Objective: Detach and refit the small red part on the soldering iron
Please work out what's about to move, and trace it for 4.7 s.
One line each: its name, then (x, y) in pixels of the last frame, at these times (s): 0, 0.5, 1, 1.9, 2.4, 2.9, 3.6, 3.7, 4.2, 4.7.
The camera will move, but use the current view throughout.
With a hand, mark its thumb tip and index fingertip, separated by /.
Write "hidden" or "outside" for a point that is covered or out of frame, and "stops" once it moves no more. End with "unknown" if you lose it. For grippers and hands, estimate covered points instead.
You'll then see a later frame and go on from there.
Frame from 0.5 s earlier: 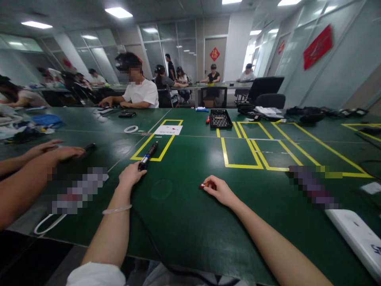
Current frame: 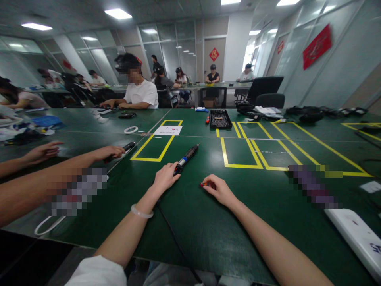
black and blue soldering iron: (185, 160) (211, 171) (211, 171) (211, 170) (169, 164) (145, 158) stops
small red part: (202, 185) (202, 186) (202, 186) hidden hidden hidden (195, 172) (200, 177) (204, 185) (204, 182)
left hand: (179, 174)/(178, 163) (201, 189)/(204, 174) (200, 190)/(204, 174) (203, 187)/(205, 172) (164, 177)/(163, 165) (139, 169)/(136, 162) (198, 176)/(199, 174) (203, 181)/(206, 177) (205, 186)/(203, 181) (204, 185)/(206, 182)

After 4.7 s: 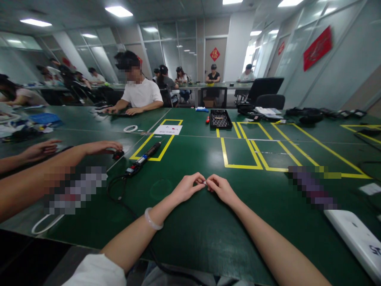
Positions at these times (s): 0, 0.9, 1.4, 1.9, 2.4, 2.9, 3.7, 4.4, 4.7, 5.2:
black and blue soldering iron: (145, 158) (145, 157) (170, 157) (209, 169) (209, 170) (212, 169) (187, 165) (143, 156) stops
small red part: (205, 183) (202, 185) (202, 185) (204, 183) (201, 183) hidden hidden hidden hidden (193, 172)
left hand: (206, 185)/(207, 183) (143, 170)/(137, 165) (167, 172)/(165, 162) (200, 187)/(202, 173) (201, 189)/(204, 174) (206, 187)/(206, 172) (182, 180)/(180, 167) (139, 169)/(136, 162) (139, 169)/(134, 168) (195, 175)/(196, 174)

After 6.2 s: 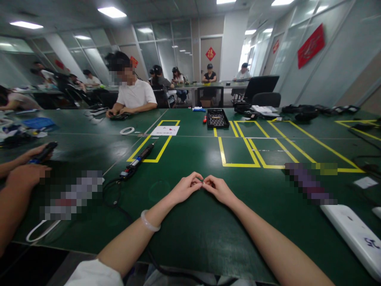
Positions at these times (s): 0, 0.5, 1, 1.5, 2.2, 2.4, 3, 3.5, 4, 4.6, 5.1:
black and blue soldering iron: (138, 159) (138, 159) (138, 159) (140, 160) (190, 162) (204, 167) (213, 170) (210, 170) (164, 163) (140, 159) (139, 158)
left hand: (202, 185)/(204, 181) (203, 186)/(203, 183) (162, 165)/(159, 156) (139, 174)/(133, 169) (184, 179)/(185, 166) (194, 185)/(197, 170) (202, 190)/(205, 174) (203, 186)/(204, 172) (160, 176)/(158, 166) (136, 170)/(131, 167) (182, 170)/(181, 169)

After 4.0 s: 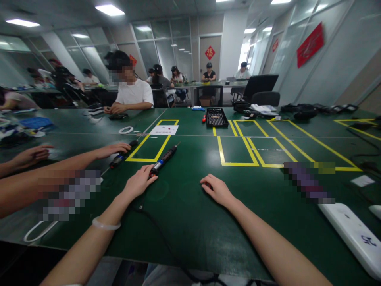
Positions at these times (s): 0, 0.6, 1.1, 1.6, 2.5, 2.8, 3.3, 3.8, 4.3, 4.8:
black and blue soldering iron: (161, 162) (136, 158) (135, 158) (135, 158) (135, 158) (135, 158) (140, 158) (185, 159) (205, 169) (206, 168)
left hand: (157, 176)/(155, 166) (133, 170)/(128, 166) (178, 169)/(178, 169) (201, 186)/(202, 180) (198, 181)/(199, 180) (150, 166)/(143, 158) (143, 172)/(138, 170) (179, 177)/(179, 168) (195, 188)/(198, 175) (200, 186)/(199, 171)

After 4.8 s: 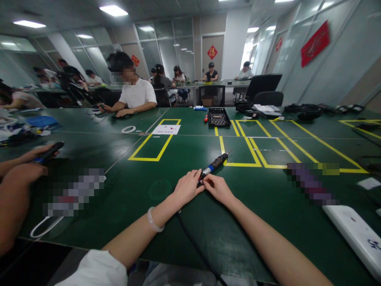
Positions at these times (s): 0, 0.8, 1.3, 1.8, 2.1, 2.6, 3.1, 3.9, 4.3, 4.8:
black and blue soldering iron: (211, 168) (179, 166) (142, 159) (140, 158) (141, 158) (141, 158) (141, 158) (141, 158) (142, 158) (159, 157)
left hand: (204, 186)/(203, 171) (175, 181)/(171, 171) (139, 171)/(134, 166) (135, 170)/(130, 170) (170, 167)/(170, 167) (206, 186)/(206, 179) (205, 184)/(204, 179) (196, 176)/(199, 173) (140, 171)/(133, 165) (156, 172)/(152, 164)

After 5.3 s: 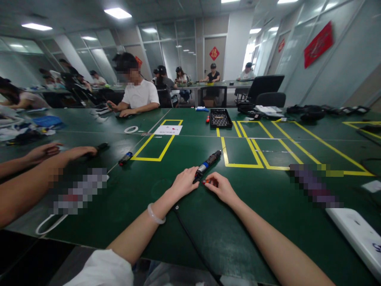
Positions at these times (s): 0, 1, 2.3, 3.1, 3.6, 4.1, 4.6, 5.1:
black and blue soldering iron: (205, 165) (213, 170) (143, 157) stops
left hand: (198, 182)/(200, 168) (206, 188)/(208, 174) (140, 168)/(135, 161) (167, 163)/(168, 161) (208, 185)/(210, 179) (207, 183)/(208, 180) (198, 176)/(199, 175) (144, 168)/(138, 168)
right hand: (206, 184)/(206, 182) (206, 185)/(203, 186) (209, 187)/(206, 187) (208, 186)/(210, 190) (207, 188)/(205, 184) stops

